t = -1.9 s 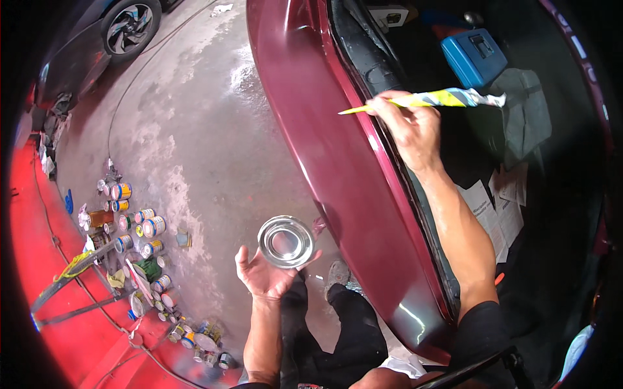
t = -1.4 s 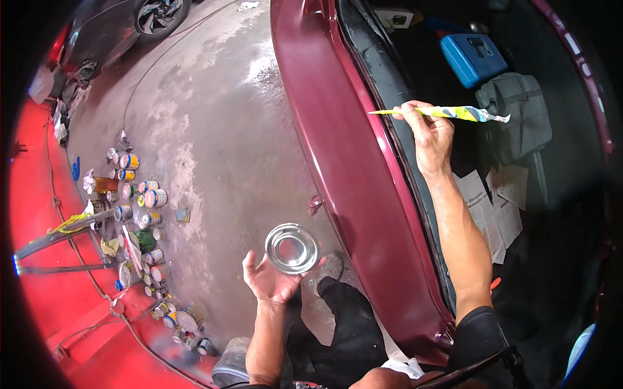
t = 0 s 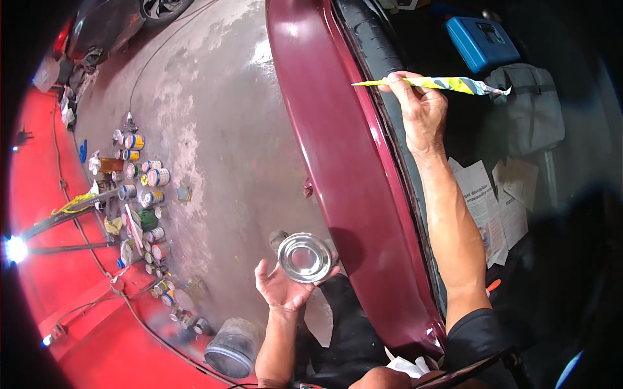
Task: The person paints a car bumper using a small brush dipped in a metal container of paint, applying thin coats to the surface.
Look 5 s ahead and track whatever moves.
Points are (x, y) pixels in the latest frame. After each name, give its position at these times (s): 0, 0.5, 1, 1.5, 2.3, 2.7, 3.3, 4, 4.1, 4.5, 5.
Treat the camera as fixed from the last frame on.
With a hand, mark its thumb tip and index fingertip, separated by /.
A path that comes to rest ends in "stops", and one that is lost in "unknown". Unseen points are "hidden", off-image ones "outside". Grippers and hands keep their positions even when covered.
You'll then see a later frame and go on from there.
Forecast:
small round metal tin: (305, 258) (293, 272) (284, 289) (301, 324) (358, 364) (359, 355) (361, 347) (347, 336) (344, 329) (303, 298) (349, 308)
thin brush wrapped in yellow tape: (431, 84) (433, 80) (468, 154) (379, 383) outside outside (427, 386) (426, 385) (427, 386) outside outside
left hand: (258, 258)/(298, 235) (252, 273)/(288, 252) (245, 287)/(278, 270) (265, 316)/(300, 307) (330, 368)/(359, 348) (328, 359)/(360, 338) (329, 340)/(366, 329) (319, 326)/(357, 315) (315, 312)/(353, 310) (291, 264)/(323, 281) (387, 268)/(369, 303)
right hand: (391, 76)/(390, 73) (393, 72)/(392, 68) (437, 140)/(430, 129) (338, 385)/(339, 381) outside (401, 384)/(405, 382) (409, 372)/(414, 369) (413, 367)/(421, 367) (417, 366)/(423, 366) (357, 377)/(364, 377) (366, 383)/(369, 386)

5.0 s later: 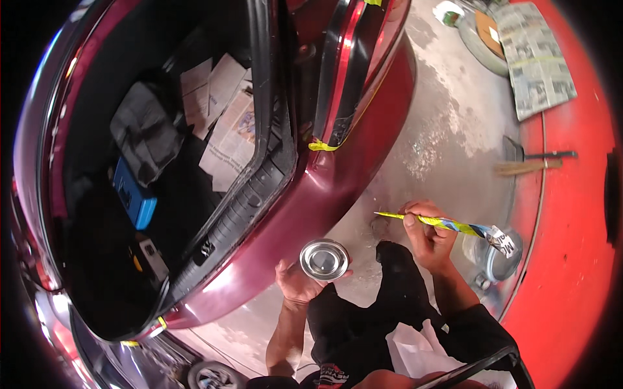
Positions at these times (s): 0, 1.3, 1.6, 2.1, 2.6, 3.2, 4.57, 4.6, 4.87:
small round metal tin: (324, 261) (289, 244) (291, 243) (308, 231) (312, 229) (313, 232) hidden hidden hidden
thin brush wrapped in yellow tape: (445, 224) (325, 296) (334, 293) (357, 280) (369, 274) (378, 262) (397, 195) stops
left hand: (275, 257)/(323, 237) (250, 223)/(298, 227) (252, 221)/(302, 226) (269, 206)/(317, 211) (272, 205)/(322, 211) (275, 209)/(323, 214) unknown
right hand: (404, 217)/(408, 211) (312, 268)/(315, 266) (320, 266)/(321, 263) (332, 255)/(338, 251) (340, 250)/(344, 246) (349, 243)/(351, 239) (371, 178)/(367, 172) stops

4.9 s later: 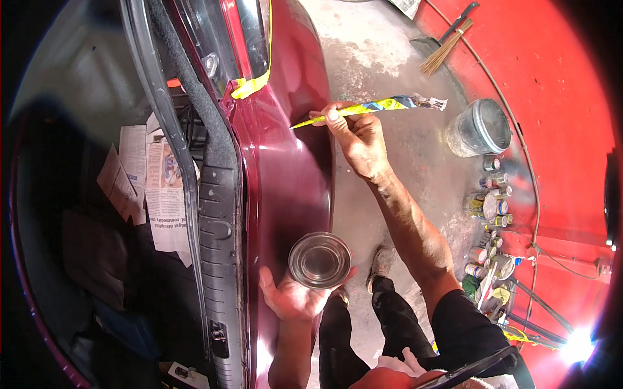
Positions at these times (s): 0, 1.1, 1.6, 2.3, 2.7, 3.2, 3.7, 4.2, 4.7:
small round metal tin: hidden hidden hidden hidden hidden (323, 262) (359, 284) (338, 304) (352, 328)
thin brush wrapped in yellow tape: (368, 107) hidden (370, 106) (369, 109) (370, 108) (413, 147) (423, 249) (431, 241) (434, 236)

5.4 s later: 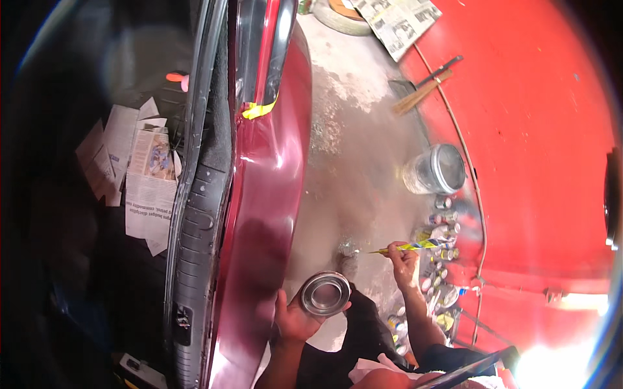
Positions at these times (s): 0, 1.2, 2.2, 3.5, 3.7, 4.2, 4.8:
small round metal tin: (325, 294) (365, 143) (346, 160) (332, 177) (335, 176) (342, 176) hidden
thin brush wrapped in yellow tape: (411, 247) (394, 66) (351, 82) (321, 109) (307, 103) (293, 122) (290, 123)
left hand: (272, 287)/(321, 272) (338, 171)/(345, 136) (352, 209)/(324, 169) (347, 220)/(313, 187) (348, 218)/(315, 187) (356, 218)/(324, 186) unknown
right hand: (390, 244)/(386, 249) (382, 85)/(376, 83) (346, 122)/(339, 118) (326, 147)/(320, 149) (303, 139)/(296, 140) (291, 160)/(284, 160) (288, 161)/(283, 161)

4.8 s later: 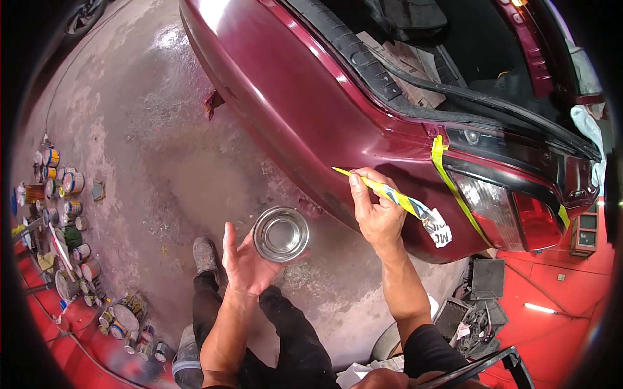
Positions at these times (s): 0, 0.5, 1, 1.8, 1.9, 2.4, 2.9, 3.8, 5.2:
small round metal tin: hidden hidden (280, 237) (281, 236) (283, 238) (282, 241) (279, 239) hidden (292, 242)
thin brush wrapped in yellow tape: (393, 195) (392, 194) (397, 201) (392, 222) (398, 204) (390, 190) (390, 190) (399, 193) (410, 241)
right hand: (352, 175)/(357, 168) (352, 174)/(357, 168) (355, 186)/(356, 180) (347, 209)/(348, 200) (359, 185)/(359, 176) (348, 171)/(352, 163) (346, 171)/(352, 163) (356, 175)/(359, 169) (371, 229)/(375, 221)

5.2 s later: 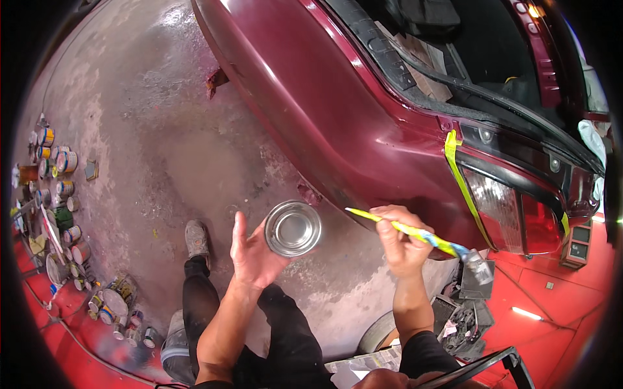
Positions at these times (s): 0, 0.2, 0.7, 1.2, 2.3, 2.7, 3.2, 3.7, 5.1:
small round metal tin: (293, 229) (310, 229) (327, 233) (333, 230) (330, 227) (328, 228) (328, 232) (279, 222) (262, 224)
thin brush wrapped in yellow tape: (417, 233) (405, 243) (424, 253) (429, 251) (407, 252) (405, 261) (407, 278) (346, 300) (274, 296)
left hand: (231, 210)/(292, 201) (250, 206)/(311, 202) (268, 209)/(327, 204) (271, 209)/(333, 202) (267, 204)/(331, 198) (267, 206)/(330, 200) (270, 210)/(326, 205) (213, 207)/(276, 190) (196, 228)/(254, 199)
right hand: (378, 218)/(382, 211) (365, 228)/(369, 220) (386, 240)/(388, 234) (390, 234)/(395, 228) (366, 240)/(371, 233) (366, 250)/(370, 242) (377, 260)/(381, 251) (329, 283)/(331, 275) (269, 284)/(253, 263)

